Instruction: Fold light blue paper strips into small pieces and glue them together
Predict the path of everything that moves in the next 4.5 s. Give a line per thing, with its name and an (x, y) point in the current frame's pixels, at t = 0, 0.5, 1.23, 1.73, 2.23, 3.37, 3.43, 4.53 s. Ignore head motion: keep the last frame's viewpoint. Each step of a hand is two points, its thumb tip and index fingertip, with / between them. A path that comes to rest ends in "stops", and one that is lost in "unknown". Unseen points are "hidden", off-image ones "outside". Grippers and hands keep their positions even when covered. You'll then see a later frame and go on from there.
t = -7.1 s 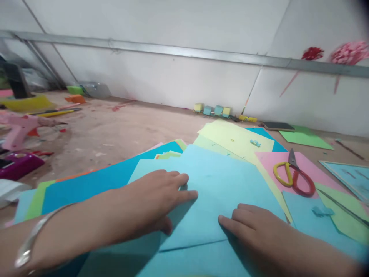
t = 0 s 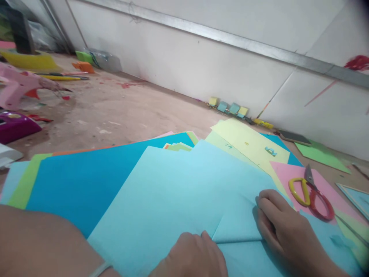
light blue folded paper sheet: (241, 220) (240, 220) (240, 219) (242, 215) (251, 216) (260, 223) (253, 216) (233, 214)
right hand: (263, 209)/(260, 217) (265, 211)/(262, 220) (266, 212)/(261, 218) (264, 211)/(263, 221) (285, 216)/(276, 222) (292, 249)/(293, 253) (287, 244)/(278, 231) (280, 244)/(258, 211)

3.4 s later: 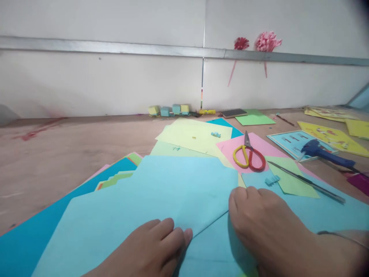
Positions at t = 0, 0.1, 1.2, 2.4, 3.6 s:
light blue folded paper sheet: (209, 206) (202, 204) (193, 211) (204, 210) (189, 182)
right hand: (238, 211)/(238, 214) (233, 209)/(226, 203) (233, 211)/(214, 193) (229, 189)/(227, 198) (213, 184)/(210, 158)

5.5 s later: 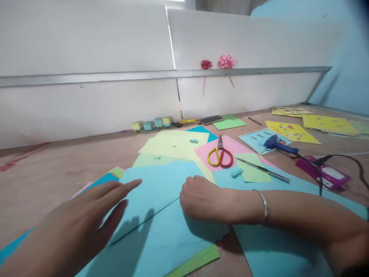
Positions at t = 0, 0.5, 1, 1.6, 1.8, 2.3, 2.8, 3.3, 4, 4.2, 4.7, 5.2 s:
light blue folded paper sheet: (153, 202) (163, 189) (163, 187) (161, 186) (161, 185) (167, 183) (168, 183) (172, 188) (171, 193) stops
slim metal craft knife: (264, 170) (248, 172) (235, 174) (205, 193) (209, 190) (229, 168) (213, 187) (211, 192) (217, 199) (214, 202) (203, 205) (182, 213)
left hand: (128, 197)/(137, 178) (147, 209)/(148, 179) (150, 207)/(154, 183) (153, 210)/(159, 188) (152, 210)/(159, 188) (149, 210)/(149, 182) (153, 203)/(144, 208) (153, 211)/(173, 196) (159, 226)/(175, 206) (160, 229)/(176, 205) stops

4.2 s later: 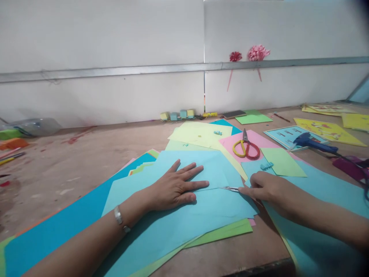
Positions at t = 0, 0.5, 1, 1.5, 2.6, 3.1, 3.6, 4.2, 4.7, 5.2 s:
light blue folded paper sheet: (205, 173) (205, 173) (205, 174) (196, 171) (194, 170) (197, 172) (203, 171) (195, 132) (210, 139) (203, 148)
slim metal craft knife: (238, 190) (227, 192) (207, 195) (212, 190) (186, 200) (250, 145) (257, 151) (265, 159) stops
left hand: (199, 199)/(209, 184) (199, 200)/(209, 183) (199, 201)/(209, 184) (175, 203)/(189, 182) (173, 201)/(188, 181) (172, 204)/(189, 181) (186, 193)/(193, 178) (189, 141)/(189, 138) (207, 159)/(198, 148) (196, 150)/(192, 155)
right hand: (250, 191)/(237, 192) (245, 201)/(225, 191) (217, 198)/(212, 197) (215, 189)/(209, 190) (185, 202)/(182, 206) (245, 155)/(239, 151) unknown

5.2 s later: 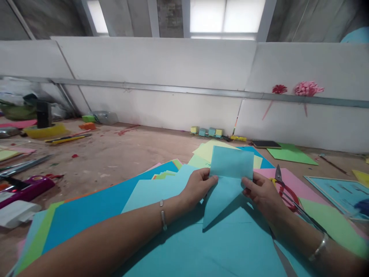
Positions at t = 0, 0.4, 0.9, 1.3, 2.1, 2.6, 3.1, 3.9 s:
light blue folded paper sheet: (229, 177) (228, 180) (230, 181) (232, 181) (238, 217) (247, 244) (232, 202) (231, 188)
left hand: (222, 177)/(216, 182) (221, 178)/(214, 184) (223, 179)/(218, 183) (223, 177)/(221, 176) (237, 201)/(225, 205) (239, 210)/(232, 219) (225, 183)/(217, 185) (223, 177)/(217, 160)
right hand: (240, 177)/(240, 179) (239, 181)/(242, 184) (244, 184)/(246, 182) (250, 181)/(252, 181) (253, 190)/(245, 192) (244, 215)/(251, 220) (247, 190)/(264, 198) (277, 203)/(272, 214)

